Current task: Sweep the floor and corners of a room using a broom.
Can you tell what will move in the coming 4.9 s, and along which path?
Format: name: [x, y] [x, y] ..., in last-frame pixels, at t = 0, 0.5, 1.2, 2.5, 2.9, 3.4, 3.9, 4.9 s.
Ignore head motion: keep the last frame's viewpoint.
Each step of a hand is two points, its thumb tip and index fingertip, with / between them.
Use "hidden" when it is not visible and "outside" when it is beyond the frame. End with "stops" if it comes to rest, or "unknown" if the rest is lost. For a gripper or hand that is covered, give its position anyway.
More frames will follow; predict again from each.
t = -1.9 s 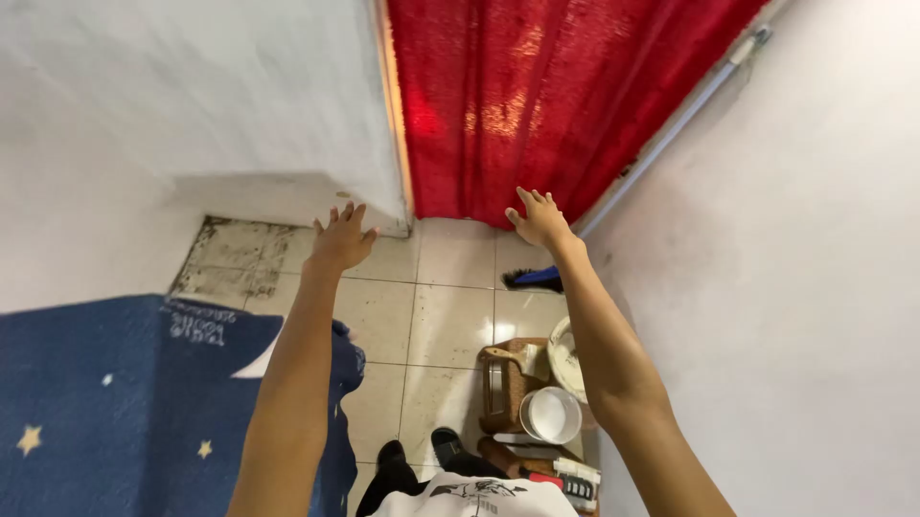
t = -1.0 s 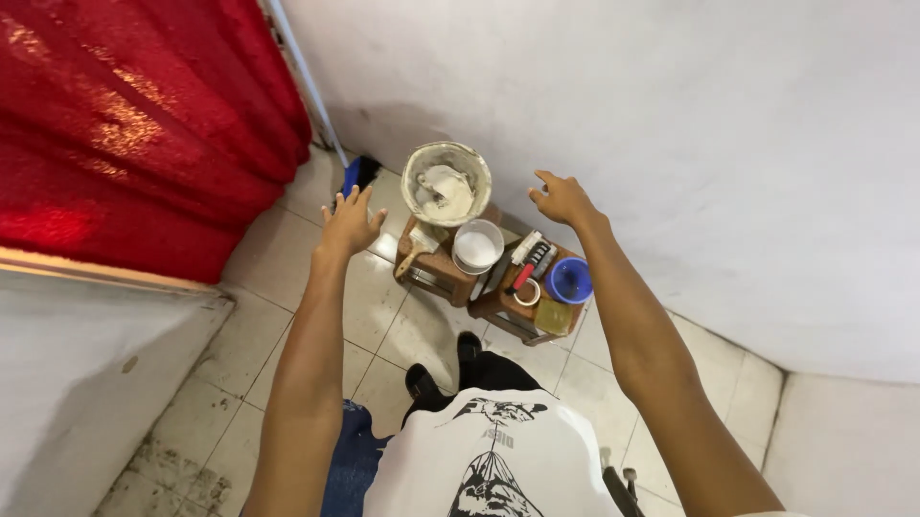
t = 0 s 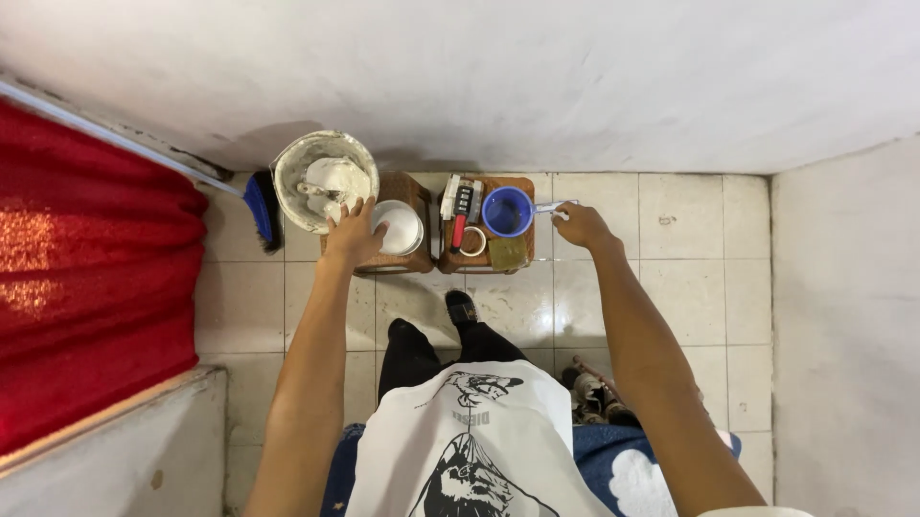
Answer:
blue broom with black bristles: [165, 161] [165, 161] [165, 161] [110, 98] [139, 87] [259, 189] [404, 288] [560, 241]
left hand: [385, 225]/[368, 194] [431, 222]/[434, 189] [415, 239]/[423, 206] outside outside outside [198, 416]/[204, 379] [516, 278]/[530, 262]
right hand: [553, 218]/[558, 210] [515, 319]/[523, 315] [487, 308]/[494, 302] outside outside [93, 214]/[126, 213] [278, 351]/[301, 341] [559, 261]/[543, 255]

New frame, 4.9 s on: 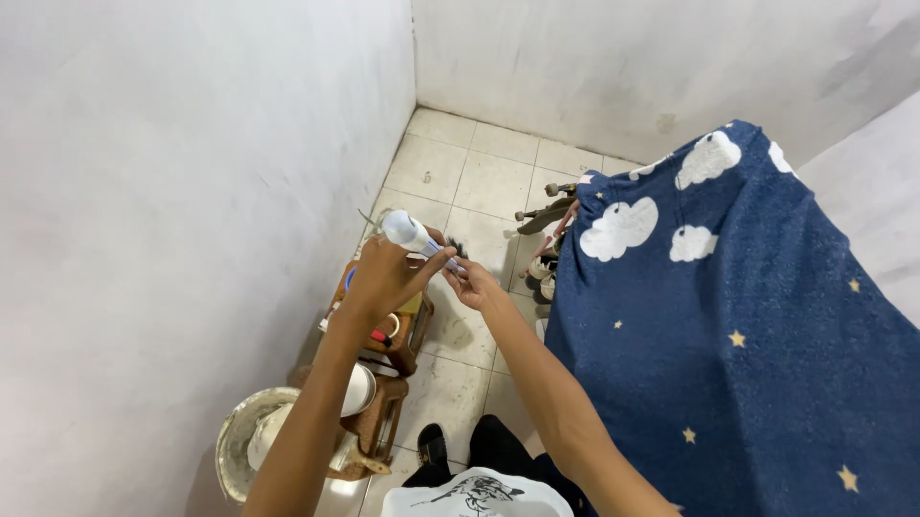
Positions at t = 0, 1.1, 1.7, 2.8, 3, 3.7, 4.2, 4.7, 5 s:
blue broom with black bristles: [443, 258] outside [489, 16] outside outside outside outside outside outside
left hand: [450, 255]/[440, 244] outside outside outside outside outside outside outside outside
right hand: [457, 254]/[449, 267] [469, 57]/[466, 66] [482, 18]/[478, 25] outside/[451, 1] [457, 8]/[457, 16] [454, 3]/[453, 10] outside outside outside/[452, 1]

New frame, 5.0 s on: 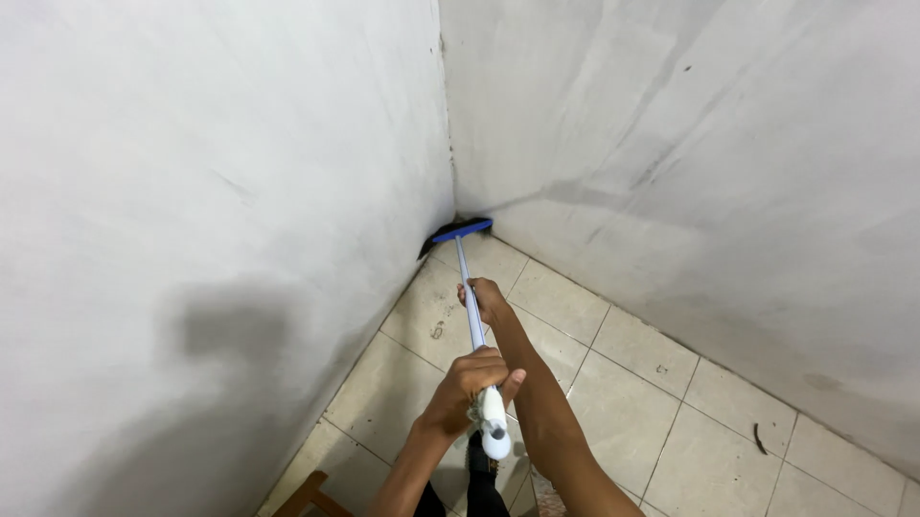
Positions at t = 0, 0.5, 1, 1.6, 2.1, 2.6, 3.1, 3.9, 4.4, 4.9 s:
blue broom with black bristles: [470, 299] [489, 335] [480, 340] [495, 373] [488, 384] [449, 399] [501, 480] [384, 500] [467, 480] [433, 404]
left hand: [528, 377]/[494, 404] [547, 448]/[524, 473] [538, 450]/[515, 478] [567, 486]/[558, 508] outside outside outside outside outside outside
right hand: [468, 280]/[459, 285] [486, 315]/[483, 321] [478, 314]/[474, 319] [485, 349]/[484, 347] [486, 351]/[485, 350] [446, 355]/[443, 353] [503, 438]/[500, 437] [382, 455]/[385, 450] [473, 431]/[473, 430] [443, 355]/[440, 358]

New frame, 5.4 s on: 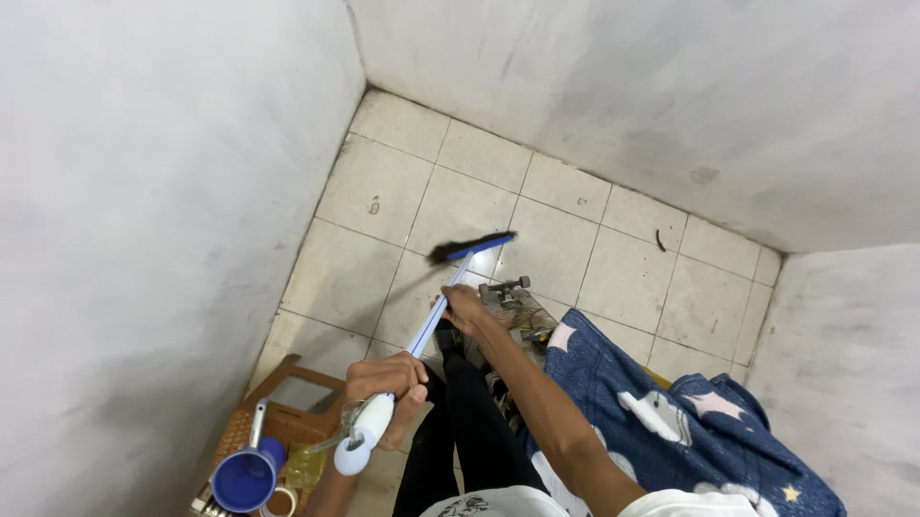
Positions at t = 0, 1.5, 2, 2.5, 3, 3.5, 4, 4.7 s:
blue broom with black bristles: [436, 316] [621, 22] [728, 28] [792, 18] [773, 27] [692, 57] [717, 28] [622, 84]
left hand: [422, 385]/[397, 408] outside outside outside outside [747, 10]/[738, 9] outside [613, 77]/[590, 90]
right hand: [442, 286]/[437, 293] [591, 67]/[587, 69] [699, 74]/[692, 72] [762, 59]/[753, 60] [738, 70]/[725, 73] [656, 96]/[644, 101] [681, 63]/[670, 68] [612, 93]/[600, 104]

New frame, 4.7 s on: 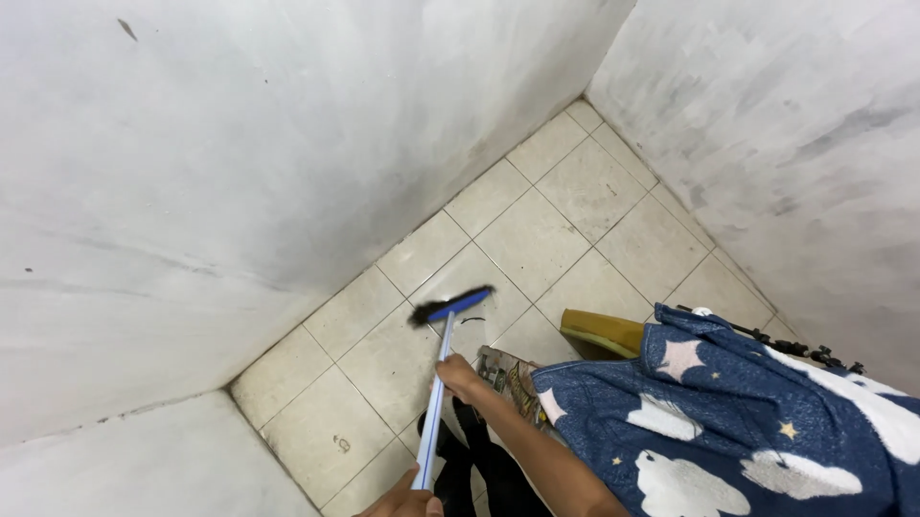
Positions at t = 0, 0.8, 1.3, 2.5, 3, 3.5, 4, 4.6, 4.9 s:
blue broom with black bristles: [437, 388] [447, 373] [528, 254] [617, 220] [630, 271] [560, 342] [517, 366] [514, 362] [543, 336]
left hand: [430, 486]/[425, 500] [452, 462]/[448, 473] [562, 334]/[555, 341] [627, 317]/[620, 323] [651, 337]/[641, 346] [543, 412]/[518, 420] [544, 411]/[529, 426] [531, 429]/[520, 448] [590, 386]/[581, 393]
right hand: [436, 363]/[437, 371] [441, 351]/[439, 357] [521, 234]/[512, 237] [607, 202]/[597, 202] [618, 253]/[605, 259] [555, 329]/[546, 332] [500, 352]/[492, 352] [496, 348]/[489, 351] [520, 316]/[515, 318]

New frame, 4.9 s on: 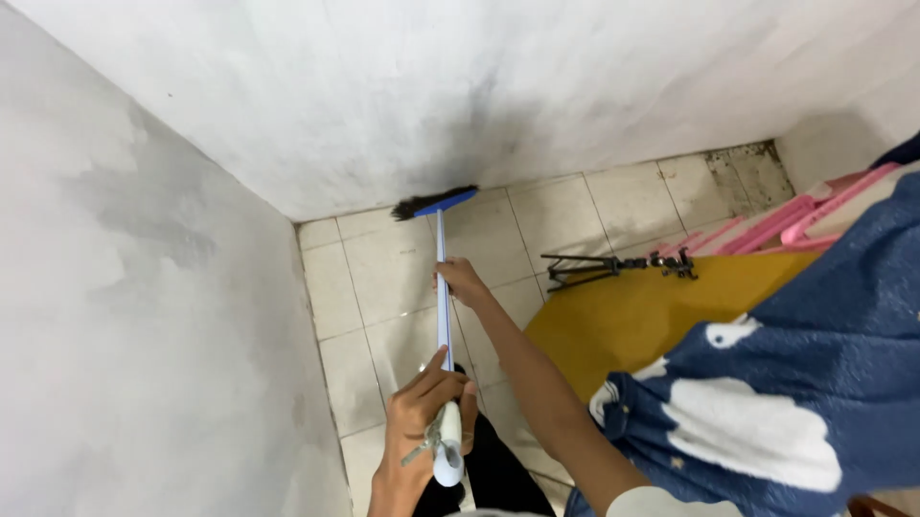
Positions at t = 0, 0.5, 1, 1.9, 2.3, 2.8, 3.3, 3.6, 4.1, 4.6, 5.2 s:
blue broom with black bristles: [443, 296] [458, 307] [453, 264] [454, 311] [405, 240] [348, 291] [367, 396] [373, 429] outside outside outside
left hand: [467, 378]/[463, 392] [471, 401]/[467, 415] [441, 369]/[436, 395] [445, 389]/[435, 408] [416, 297]/[406, 306] [369, 386]/[352, 416] [399, 506]/outside outside outside outside outside
right hand: [434, 262]/[433, 267] [456, 280]/[452, 283] [455, 233]/[453, 235] [457, 281]/[453, 284] [407, 206]/[401, 206] [341, 250]/[340, 253] [360, 358]/[361, 350] [370, 388]/[371, 370] outside/[367, 484] outside/[392, 498] outside

